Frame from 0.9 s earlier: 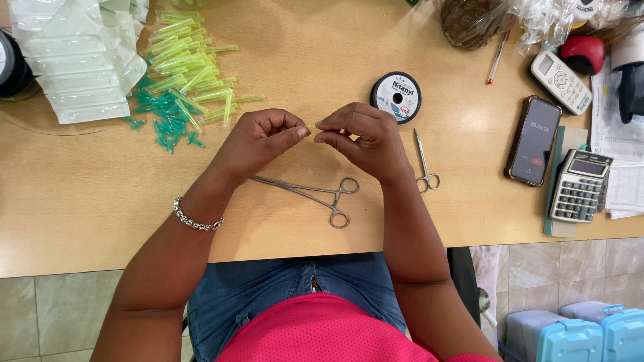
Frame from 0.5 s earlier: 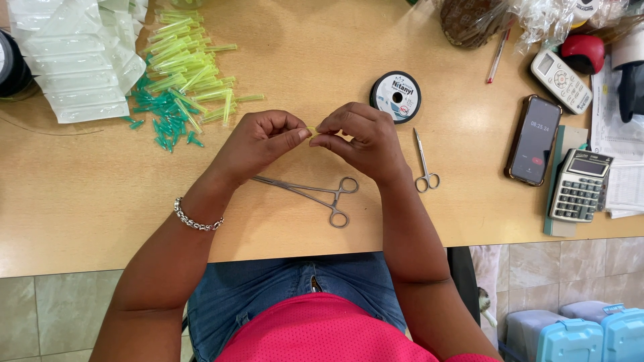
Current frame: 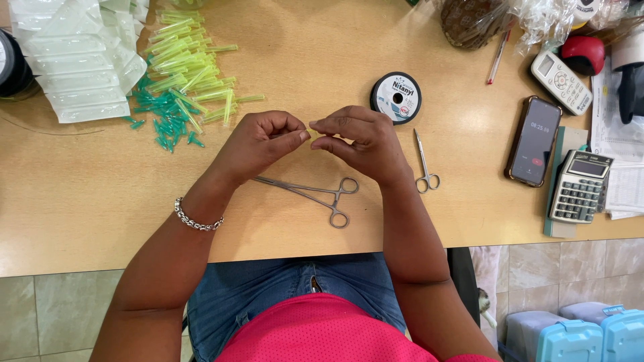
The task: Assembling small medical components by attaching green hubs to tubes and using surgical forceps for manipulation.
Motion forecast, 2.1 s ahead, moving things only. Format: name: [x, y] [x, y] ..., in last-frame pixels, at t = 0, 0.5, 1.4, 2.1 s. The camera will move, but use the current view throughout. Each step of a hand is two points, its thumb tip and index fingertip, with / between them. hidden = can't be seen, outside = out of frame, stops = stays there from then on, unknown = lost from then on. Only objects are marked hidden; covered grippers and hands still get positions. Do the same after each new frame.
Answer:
left hand: [304, 136]/[306, 139] [307, 136]/[310, 136] [306, 133]/[312, 124] [308, 129]/[309, 121]
right hand: [312, 138]/[312, 127] [313, 135]/[313, 129] [309, 127]/[316, 120] [310, 121]/[311, 114]

